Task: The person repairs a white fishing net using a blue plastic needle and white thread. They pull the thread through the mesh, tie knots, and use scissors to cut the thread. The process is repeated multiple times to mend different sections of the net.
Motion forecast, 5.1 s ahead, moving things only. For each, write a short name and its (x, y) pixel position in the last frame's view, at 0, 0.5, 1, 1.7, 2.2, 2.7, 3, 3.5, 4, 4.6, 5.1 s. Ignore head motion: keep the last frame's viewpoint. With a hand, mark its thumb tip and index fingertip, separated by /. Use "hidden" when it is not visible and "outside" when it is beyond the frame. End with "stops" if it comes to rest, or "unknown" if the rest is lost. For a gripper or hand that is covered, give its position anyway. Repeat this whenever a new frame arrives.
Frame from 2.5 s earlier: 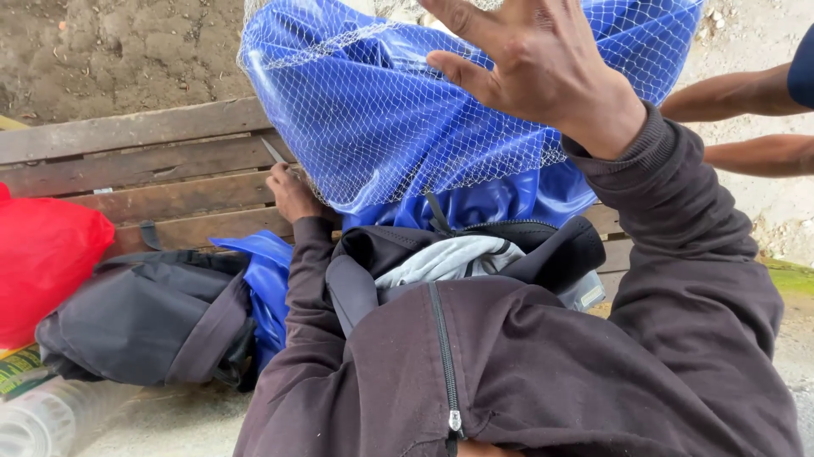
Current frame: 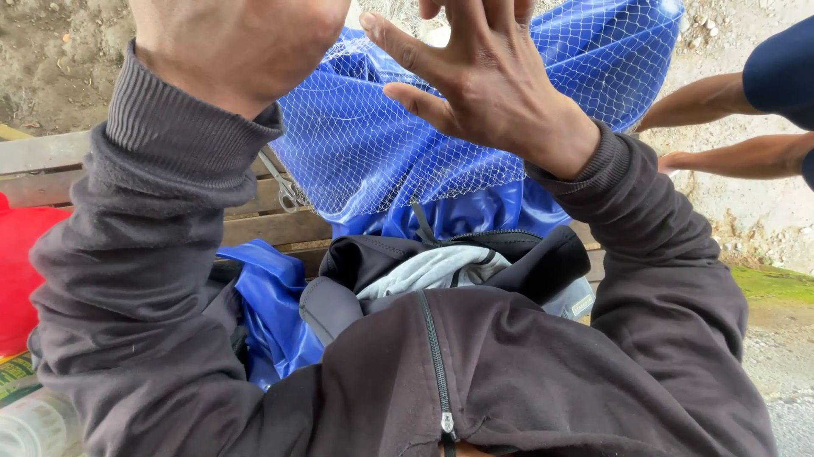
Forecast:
white fishing net: (426, 133) (424, 132) (431, 136) (433, 119) (432, 120) (426, 119) (426, 116) (432, 114) (439, 118) (435, 118) (425, 122)
blue plastic netting needle: hidden hidden (457, 26) (438, 232) (499, 254) (522, 274) (532, 274) (532, 272) (518, 263) (522, 267) (523, 275)
right hand: (382, 90)/(371, 24) (379, 92)/(368, 28) (383, 89)/(380, 22) (385, 55)/outside (384, 59)/(379, 5) (387, 74)/(384, 11) (390, 73)/(388, 11) (390, 75)/(384, 17) (397, 76)/(395, 15) (396, 75)/(396, 14) (375, 81)/(369, 7)

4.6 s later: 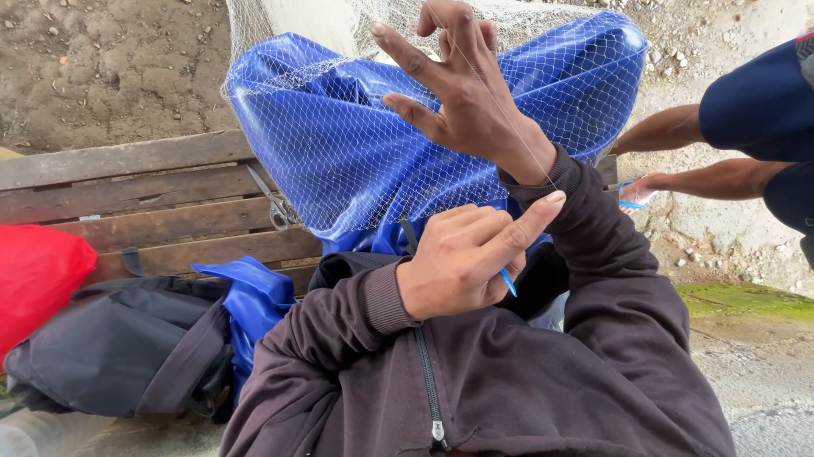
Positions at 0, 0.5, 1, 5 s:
white fishing net: (420, 133) (410, 137) (406, 127) (483, 140)
blue plastic netting needle: (504, 273) (505, 281) (502, 280) (359, 48)
left hand: (486, 244)/(551, 204) (490, 244)/(545, 207) (512, 238)/(541, 208) (368, 61)/(364, 35)
right hand: (383, 94)/(382, 38) (363, 99)/(357, 31) (456, 57)/(388, 49) (483, 122)/(421, 97)

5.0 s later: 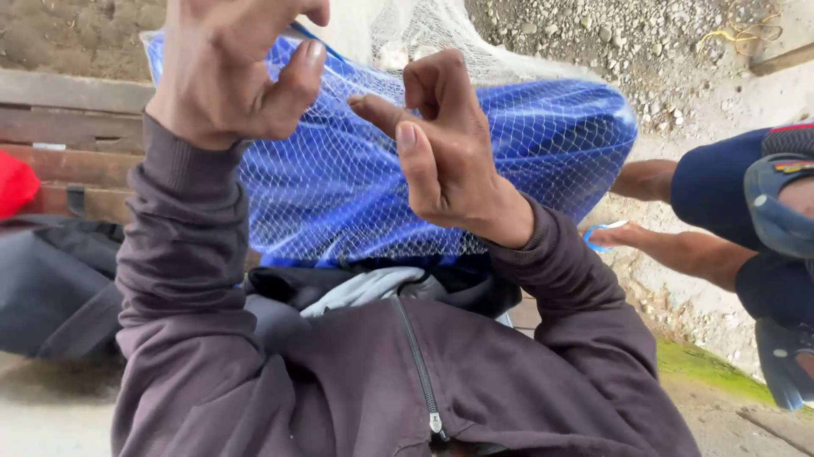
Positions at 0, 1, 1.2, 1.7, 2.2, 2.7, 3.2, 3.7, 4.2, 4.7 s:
white fishing net: (413, 146) (391, 121) (389, 129) (392, 132) (381, 130) (384, 129) (388, 127) (394, 124) (394, 122) (402, 123)
blue plastic netting needle: (305, 33) (310, 146) (297, 128) (270, 177) (246, 220) (270, 212) (215, 128) (298, 243) (330, 178) (344, 155)
left hand: (312, 48)/(314, 22) (315, 101)/(339, 98) (330, 143)/(329, 75) (356, 137)/(319, 79) (284, 189)/(273, 195) (305, 181)/(294, 192) (218, 127)/(250, 116) (354, 216)/(343, 230) (368, 118)/(379, 111) (380, 119)/(402, 69)
right hand: (411, 129)/(359, 93) (408, 162)/(365, 122) (418, 147)/(375, 105) (388, 148)/(357, 108) (390, 178)/(344, 147) (394, 192)/(357, 153) (417, 167)/(375, 124) (406, 152)/(376, 104) (399, 153)/(373, 101) (392, 151)/(366, 98)

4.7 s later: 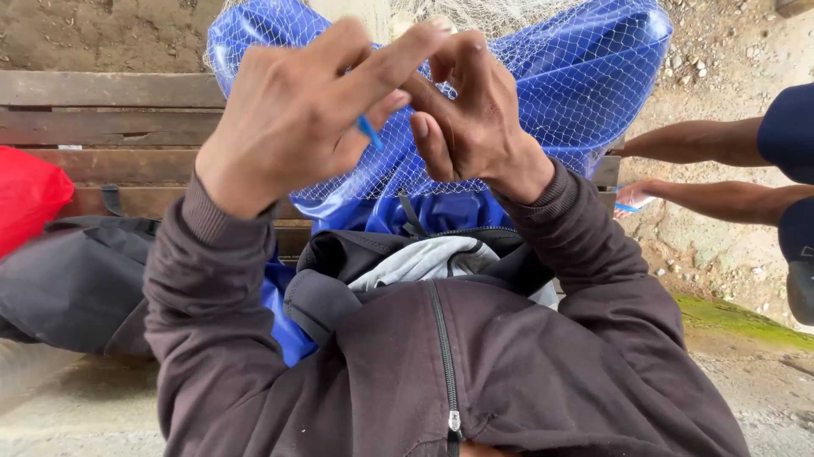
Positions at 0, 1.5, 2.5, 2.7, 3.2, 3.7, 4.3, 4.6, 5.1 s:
white fishing net: (426, 89) (432, 93) (453, 89) (449, 88) (455, 89) (455, 88) (453, 89) (450, 91) (445, 90)
blue plastic netting needle: (364, 126) (459, 284) (349, 32) (393, 22) (407, 10) (405, 24) (419, 36) outside hidden
left hand: (399, 87)/(429, 28) (479, 229)/(500, 219) (340, 3)/(349, 9) (400, 26)/(363, 13) (418, 15)/outside (413, 37)/(391, 9) (443, 36)/(467, 39) (481, 78)/(461, 89) outside/(216, 11)
right hand: (417, 119)/(386, 64) (497, 82)/(418, 61) (460, 106)/(413, 59) (464, 109)/(415, 65) (474, 103)/(415, 63) (504, 93)/(418, 76) (508, 71)/(453, 71) (477, 93)/(439, 97) (485, 80)/(415, 65)

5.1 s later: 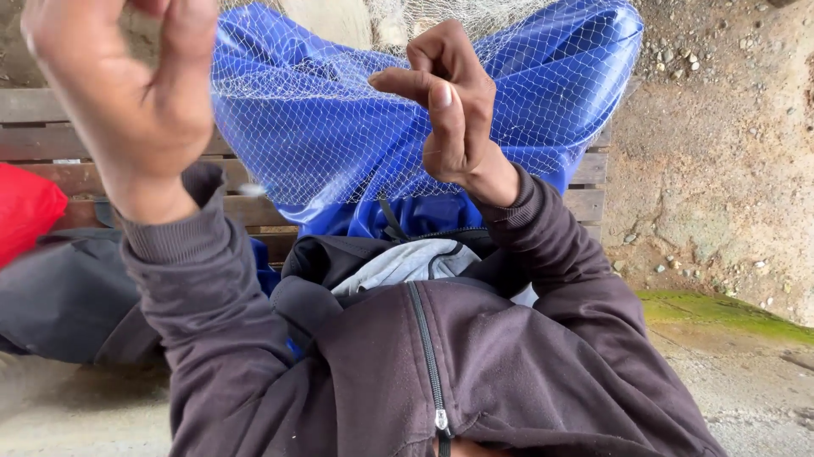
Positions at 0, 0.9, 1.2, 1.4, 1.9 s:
white fishing net: (407, 99) (406, 103) (409, 102) (405, 101) (393, 110)
left hand: outside/(177, 28) (306, 223)/(293, 218) (296, 230)/(287, 222) (301, 245)/(305, 243) (324, 233)/(322, 236)
right hand: (444, 89)/(377, 75) (429, 104)/(377, 73) (451, 93)/(391, 66) (452, 99)/(396, 68) (416, 133)/(365, 97)

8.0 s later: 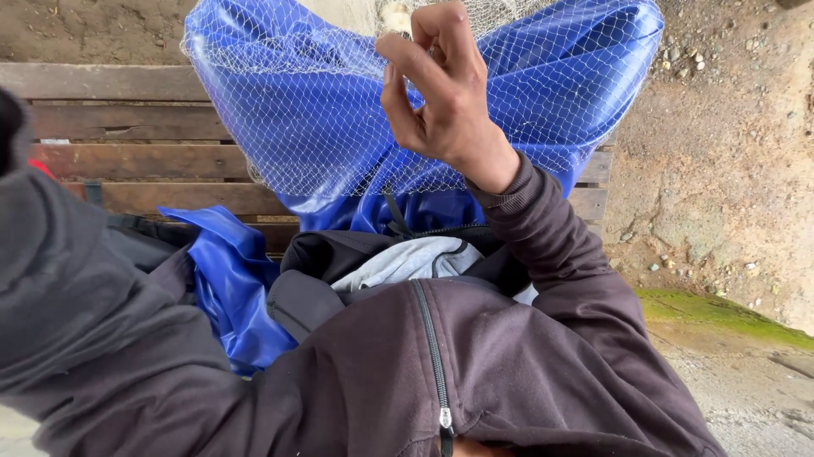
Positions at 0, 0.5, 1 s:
right hand: (391, 57)/(378, 50) (370, 65)/(366, 57) (380, 11)/(410, 51)

